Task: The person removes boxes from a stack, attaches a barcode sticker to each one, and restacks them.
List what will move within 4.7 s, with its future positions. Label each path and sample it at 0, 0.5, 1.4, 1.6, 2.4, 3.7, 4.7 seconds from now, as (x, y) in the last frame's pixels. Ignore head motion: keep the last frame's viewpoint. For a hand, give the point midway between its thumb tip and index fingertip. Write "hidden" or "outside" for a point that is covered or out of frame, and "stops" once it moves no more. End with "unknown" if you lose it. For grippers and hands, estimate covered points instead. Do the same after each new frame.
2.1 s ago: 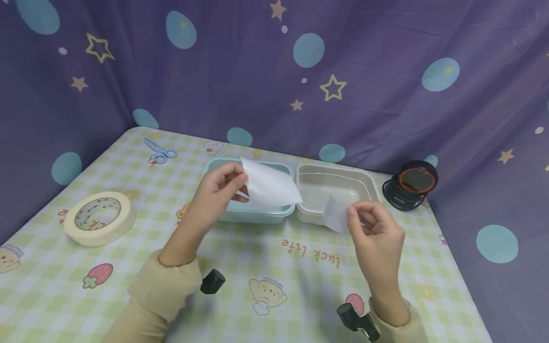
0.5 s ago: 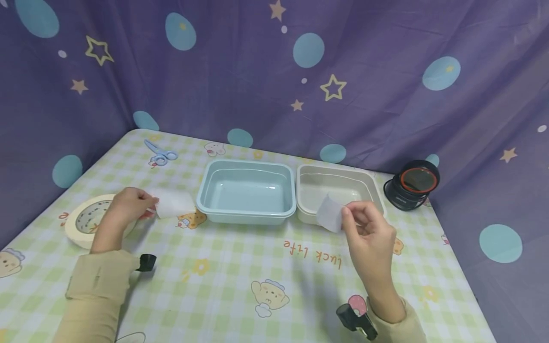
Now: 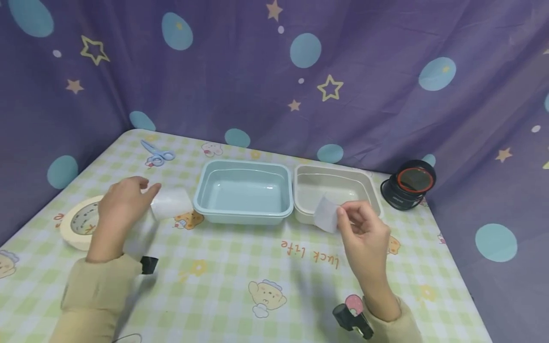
white barcode sticker: (326, 214) (309, 218) (279, 228) (275, 233) (258, 245) (244, 232) (243, 229)
left hand: (150, 183) (270, 214) (284, 227) (273, 230) (248, 238) (222, 227) (221, 222)
right hand: (333, 209) (312, 216) (279, 227) (276, 230) (268, 242) (255, 225) (255, 221)

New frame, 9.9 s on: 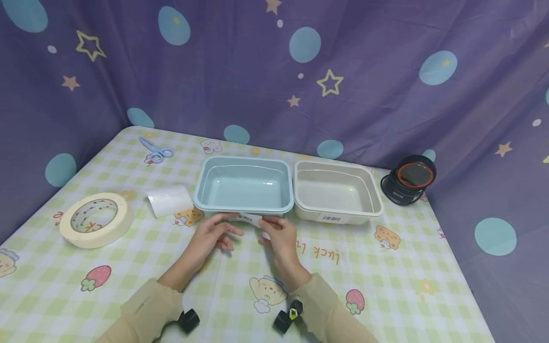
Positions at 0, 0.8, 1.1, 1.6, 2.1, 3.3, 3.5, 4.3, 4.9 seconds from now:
left hand: (228, 220) (231, 220) (232, 220) (236, 220) (240, 221) (249, 220) (250, 221) (242, 222) (241, 219)
right hand: (254, 219) (254, 220) (254, 219) (254, 219) (254, 219) (260, 217) (262, 217) (263, 218) (266, 216)

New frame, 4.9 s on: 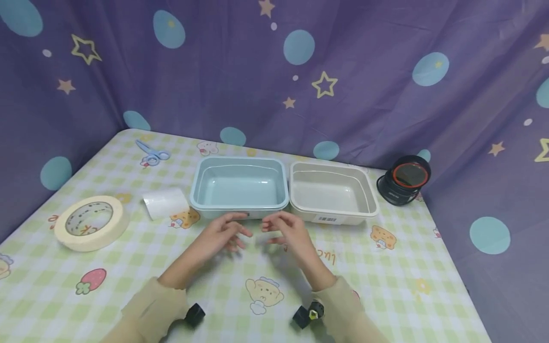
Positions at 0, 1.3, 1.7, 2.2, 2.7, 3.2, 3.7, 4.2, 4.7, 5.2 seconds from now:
white barcode sticker: (242, 213) (242, 213) (242, 213) (242, 213) (242, 214) (242, 215) (259, 217) (279, 222) (284, 223) (283, 225)
light blue plastic box: (240, 187) (240, 187) (240, 187) (240, 187) (241, 187) (241, 187) (255, 190) (276, 208) (285, 217) (286, 221)
off-white plastic box: (333, 192) (333, 192) (333, 192) (332, 192) (335, 191) (343, 169) (324, 158) (304, 165) (294, 175) (291, 182)
left hand: (237, 220) (192, 191) unknown
right hand: (262, 217) (367, 195) (368, 199) (369, 198) (374, 198) (382, 185) (368, 174) (349, 177) (339, 184) (334, 191)

